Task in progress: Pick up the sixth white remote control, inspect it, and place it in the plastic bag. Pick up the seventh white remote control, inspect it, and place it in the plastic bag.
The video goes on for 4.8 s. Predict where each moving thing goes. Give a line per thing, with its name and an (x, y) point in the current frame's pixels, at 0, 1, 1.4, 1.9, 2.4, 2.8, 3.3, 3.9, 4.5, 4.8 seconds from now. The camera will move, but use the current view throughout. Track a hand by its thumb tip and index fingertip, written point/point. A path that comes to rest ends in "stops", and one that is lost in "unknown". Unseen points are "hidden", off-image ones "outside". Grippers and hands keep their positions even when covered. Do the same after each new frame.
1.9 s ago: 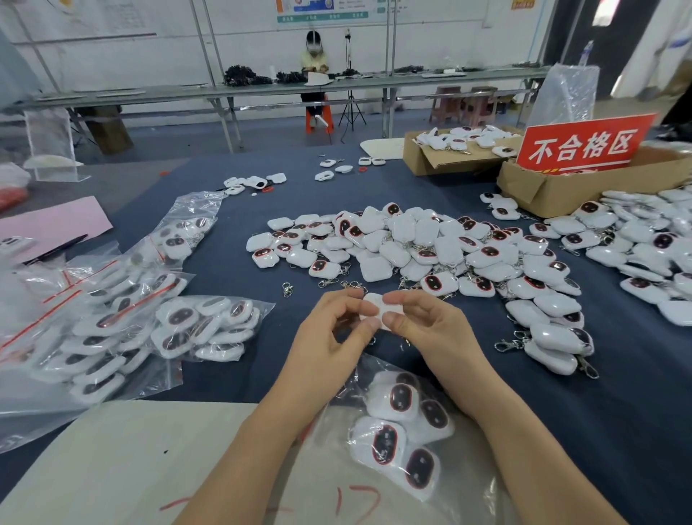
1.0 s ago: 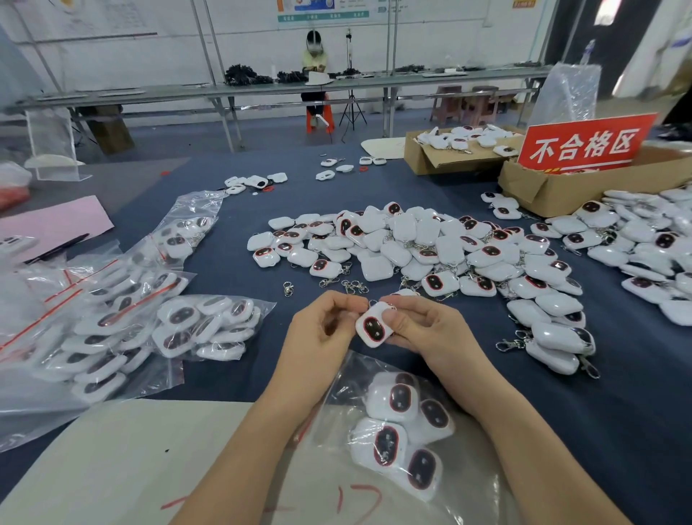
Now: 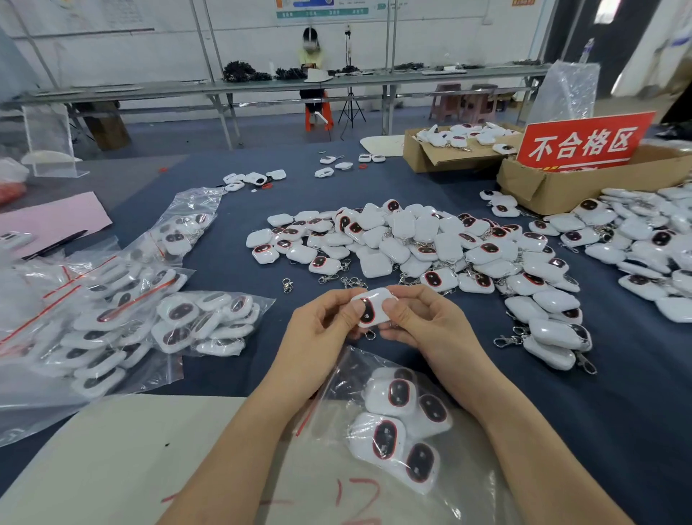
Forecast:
white remote control: (373, 307) (312, 366) (336, 372) (370, 365) (396, 377) stops
white remote control: (476, 283) (476, 283) (476, 283) (476, 283) (476, 283) (476, 283) (469, 282) (451, 299) (388, 302) (380, 308)
left hand: (357, 302)/(368, 292) (322, 354)/(329, 353) (336, 360)/(339, 353) (345, 345)/(353, 324) (365, 331)/(381, 325) (324, 303)/(336, 310) (307, 306)/(324, 300) (309, 306)/(328, 301) (344, 284)/(356, 276) (373, 315)/(374, 303)
right hand: (386, 301)/(382, 290) (382, 311)/(370, 307) (356, 339)/(350, 325) (355, 335)/(350, 311) (359, 328)/(353, 308) (421, 287)/(404, 273) (468, 305)/(471, 289) (438, 305)/(452, 283) (389, 323)/(387, 270) (389, 311)/(385, 278)

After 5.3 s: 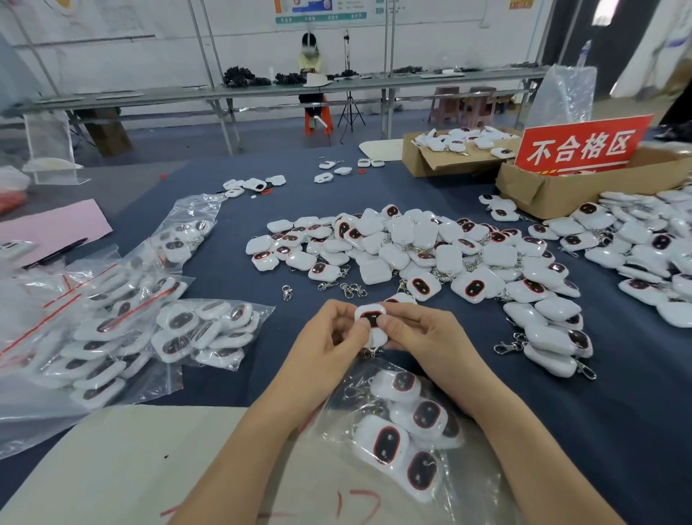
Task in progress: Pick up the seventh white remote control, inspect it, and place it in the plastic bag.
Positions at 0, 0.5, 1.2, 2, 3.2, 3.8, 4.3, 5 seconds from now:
white remote control: (371, 324) (372, 324) (369, 321) (372, 309) (361, 325) (384, 316) (359, 315) (369, 329)
left hand: (369, 316)/(371, 314) (366, 318)/(373, 319) (375, 329)/(375, 310) (365, 314)/(372, 302) (356, 325)/(365, 312) (366, 316)/(377, 312) (361, 321)/(359, 291) (365, 316)/(363, 311)
right hand: (380, 317)/(368, 305) (378, 316)/(367, 304) (378, 316)/(368, 307) (385, 308)/(373, 300) (372, 327)/(372, 311) (376, 320)/(375, 312) (365, 327)/(374, 319) (370, 320)/(373, 313)

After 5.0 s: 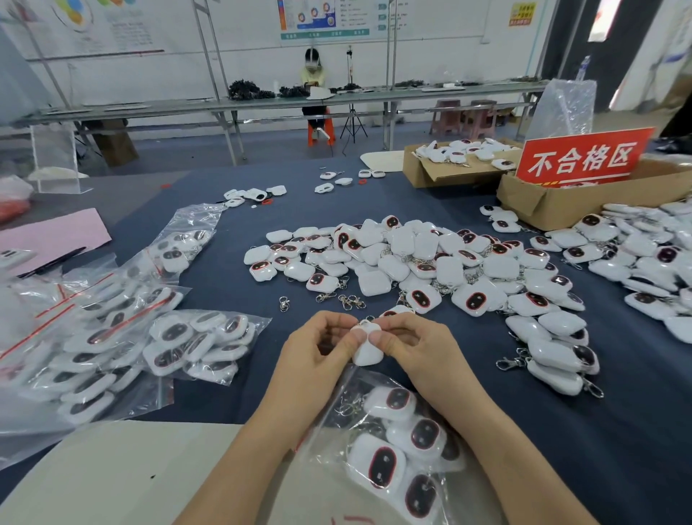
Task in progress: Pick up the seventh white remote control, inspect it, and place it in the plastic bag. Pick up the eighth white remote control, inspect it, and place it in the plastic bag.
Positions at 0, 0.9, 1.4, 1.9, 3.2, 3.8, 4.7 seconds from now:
white remote control: (367, 344) (366, 330) (360, 338) (360, 333) (334, 417) (334, 428) (348, 441)
left hand: (363, 330)/(361, 325) (361, 330)/(366, 307) (354, 336)/(350, 342) (351, 338)/(360, 310) (333, 402)/(333, 391) (344, 398)/(329, 402) (327, 337)/(328, 363)
right hand: (368, 334)/(371, 327) (369, 323)/(361, 316) (368, 329)/(361, 311) (372, 335)/(368, 312) (359, 349)/(347, 337) (364, 345)/(354, 336) (380, 329)/(365, 320)

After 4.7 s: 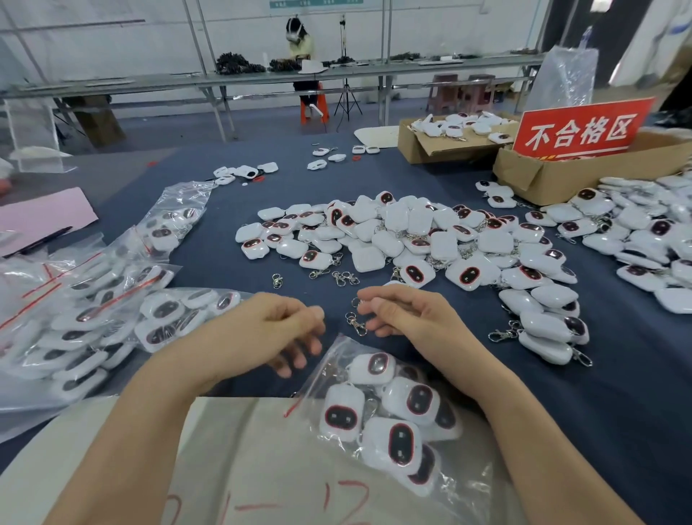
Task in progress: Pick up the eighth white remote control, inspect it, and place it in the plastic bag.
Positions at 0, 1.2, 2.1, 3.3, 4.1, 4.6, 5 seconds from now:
white remote control: (472, 272) (443, 291) (366, 288) (356, 311) stops
left hand: (320, 311)/(321, 337) (309, 299)/(314, 312) (370, 294)/(373, 278) (350, 304)/(356, 301) (351, 298)/(362, 295) (356, 308)/(366, 295) (360, 315)/(362, 294)
right hand: (373, 302)/(358, 294) (431, 299)/(428, 282) (386, 286)/(373, 265) (362, 302)/(352, 297) (365, 304)/(351, 292) (367, 298)/(358, 295) (364, 298)/(354, 290)

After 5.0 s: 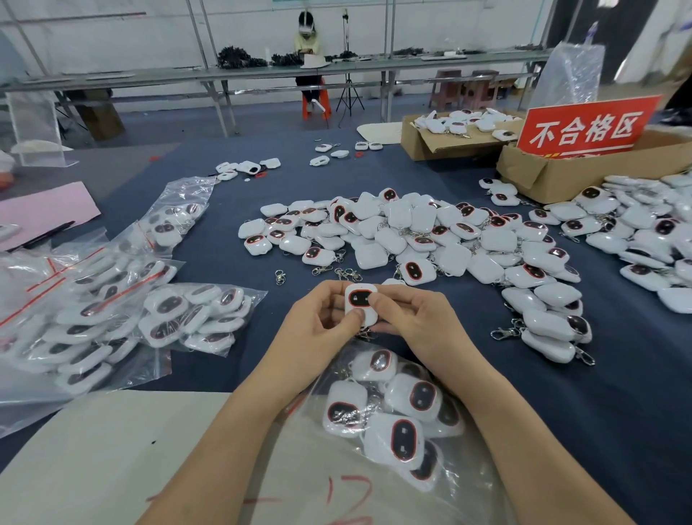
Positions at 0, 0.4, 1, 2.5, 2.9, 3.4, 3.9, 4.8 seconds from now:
white remote control: (361, 304) (362, 304) (359, 307) (352, 296) (347, 299) (356, 309) (364, 306) (358, 310)
left hand: (363, 312)/(366, 291) (363, 312)/(365, 291) (360, 302)/(369, 296) (355, 301)/(353, 281) (347, 297)/(350, 285) (349, 285)/(359, 290) (356, 297)/(366, 298) (359, 301)/(357, 291)
right hand: (368, 295)/(358, 287) (370, 295)/(359, 288) (364, 301)/(356, 294) (369, 299)/(367, 287) (363, 308)/(368, 303) (364, 298)/(361, 294) (368, 303)/(368, 302) (365, 305)/(367, 300)

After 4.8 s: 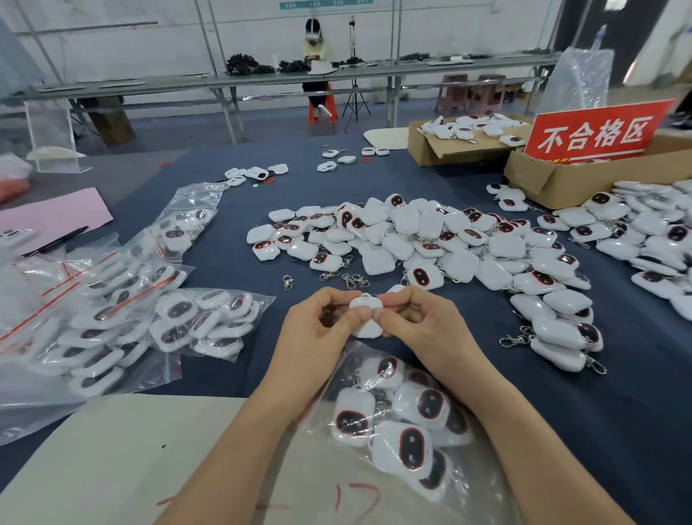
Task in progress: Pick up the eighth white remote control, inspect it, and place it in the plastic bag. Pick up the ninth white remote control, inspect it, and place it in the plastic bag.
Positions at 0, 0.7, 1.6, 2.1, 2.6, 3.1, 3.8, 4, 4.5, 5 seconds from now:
white remote control: (365, 316) (367, 313) (317, 362) (333, 386) (368, 402) stops
white remote control: (396, 289) (396, 289) (396, 289) (396, 289) (396, 289) (392, 302) (387, 316) (388, 322) (372, 291) (363, 308)
clear plastic zip bag of remotes: (399, 425) (399, 425) (399, 429) (404, 428) (400, 420) (398, 411) stops
left hand: (366, 307)/(365, 297) (356, 296)/(364, 290) (305, 341)/(319, 327) (318, 360)/(332, 341) (347, 358)/(364, 354) (306, 303)/(328, 300) (311, 305)/(332, 302) (312, 306)/(333, 302) (350, 290)/(364, 284) (364, 302)/(371, 308)
right hand: (372, 312)/(375, 306) (374, 306)/(377, 299) (339, 346)/(322, 349) (350, 365)/(334, 361) (347, 331)/(343, 338) (375, 296)/(364, 291) (381, 323)/(391, 304) (380, 331)/(396, 311) (376, 297)/(382, 288) (370, 300)/(366, 299)

